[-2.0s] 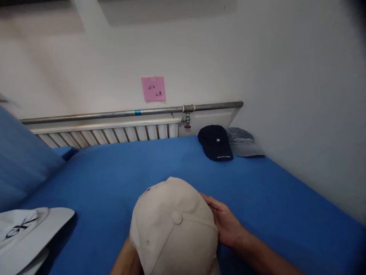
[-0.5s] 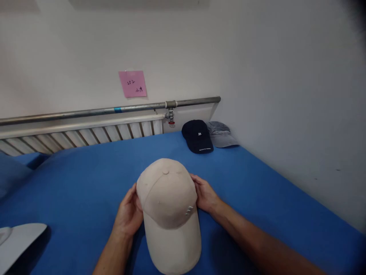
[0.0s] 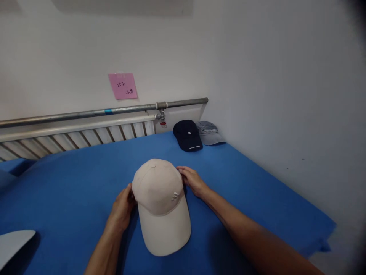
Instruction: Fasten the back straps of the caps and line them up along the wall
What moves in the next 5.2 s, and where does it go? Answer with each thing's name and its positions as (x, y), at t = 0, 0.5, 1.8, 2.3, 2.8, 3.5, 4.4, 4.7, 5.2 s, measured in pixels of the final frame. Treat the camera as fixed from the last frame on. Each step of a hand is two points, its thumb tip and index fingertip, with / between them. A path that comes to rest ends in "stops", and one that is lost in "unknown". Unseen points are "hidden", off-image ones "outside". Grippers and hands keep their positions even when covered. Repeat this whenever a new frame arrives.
beige baseball cap: (161, 205) (160, 203) (168, 207) (156, 154) (163, 137) (162, 129) (163, 140) stops
left hand: (133, 183)/(139, 185) (130, 195)/(128, 191) unknown
right hand: (179, 170)/(175, 168) (184, 179)/(182, 176) (198, 193)/(198, 190) (209, 165)/(209, 165) (207, 168)/(204, 168) (208, 169)/(205, 169) (208, 170)/(204, 171) (209, 170)/(205, 172) (202, 171)/(199, 172)

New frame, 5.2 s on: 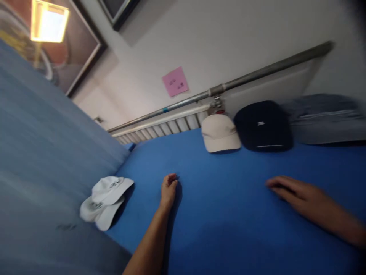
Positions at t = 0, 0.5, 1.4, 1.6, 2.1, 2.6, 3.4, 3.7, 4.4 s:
white cap with black CK logo: (110, 189) (97, 196) (175, 213) (166, 198) (165, 177) (168, 176) (153, 174) (141, 175) (138, 186)
left hand: (177, 180)/(173, 175) (116, 189)/(121, 187) (172, 172)/(174, 166) (170, 167)/(171, 163) (165, 167)/(167, 157) (170, 171)/(172, 160) (163, 177)/(165, 178) (157, 173)/(159, 174) (163, 184)/(167, 184)
right hand: (269, 188)/(264, 186) (266, 190)/(267, 189) (217, 207)/(214, 184) (203, 199)/(198, 189) (192, 178)/(192, 172) (194, 176)/(194, 171) (194, 177)/(194, 174) (186, 188)/(180, 180) (180, 183)/(181, 181)

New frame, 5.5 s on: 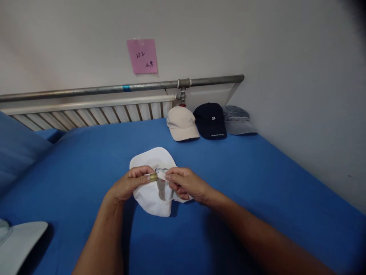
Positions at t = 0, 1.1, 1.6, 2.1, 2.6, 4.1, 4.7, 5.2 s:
white cap with black CK logo: (156, 183) (156, 184) (156, 183) (156, 182) (157, 183) (164, 186) (159, 185) (158, 184)
left hand: (154, 177)/(154, 178) (157, 179)/(156, 180) (157, 176)/(158, 174) (156, 177)/(160, 171) (158, 179)/(157, 173) (155, 161)/(154, 147) (151, 162)/(152, 169) (160, 177)/(156, 184)
right hand: (164, 176)/(166, 180) (165, 180)/(167, 183) (165, 180)/(168, 183) (162, 178)/(165, 181) (167, 181)/(167, 182) (171, 177)/(173, 180) (170, 178)/(172, 181) (169, 182)/(169, 184)

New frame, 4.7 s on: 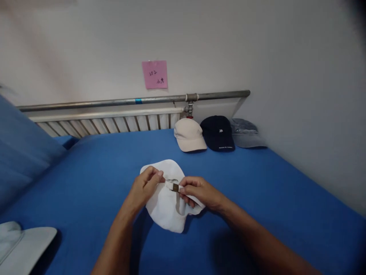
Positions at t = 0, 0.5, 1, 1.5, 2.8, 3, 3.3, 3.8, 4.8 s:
left hand: (162, 172)/(161, 179) (170, 188)/(166, 195) (172, 190)/(166, 195) (171, 191)/(163, 195) (177, 197)/(171, 200) (177, 197)/(171, 200) (177, 197)/(171, 198) (177, 195)/(177, 187) (154, 191)/(154, 193)
right hand: (180, 190)/(181, 193) (179, 193)/(179, 196) (181, 191)/(182, 193) (182, 191)/(183, 194) (178, 195)/(179, 199) (178, 194)/(181, 200) (178, 193)/(183, 199) (175, 192)/(181, 199) (196, 194)/(190, 187)

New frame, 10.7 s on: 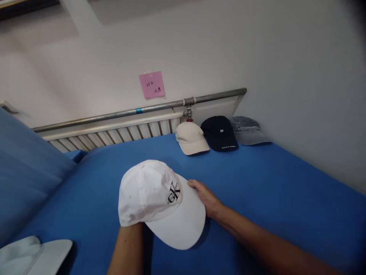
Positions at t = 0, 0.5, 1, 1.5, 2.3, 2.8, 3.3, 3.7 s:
white cap with black CK logo: (159, 200) (169, 184) (168, 193) (168, 197) (159, 204) (163, 193) (156, 192) (157, 172)
right hand: (188, 184)/(189, 188) (197, 181)/(198, 182) (199, 187)/(198, 190) (199, 188)/(197, 191) (192, 201)/(192, 200) (190, 194)/(188, 195) (184, 203)/(180, 200) (181, 178)/(179, 177)

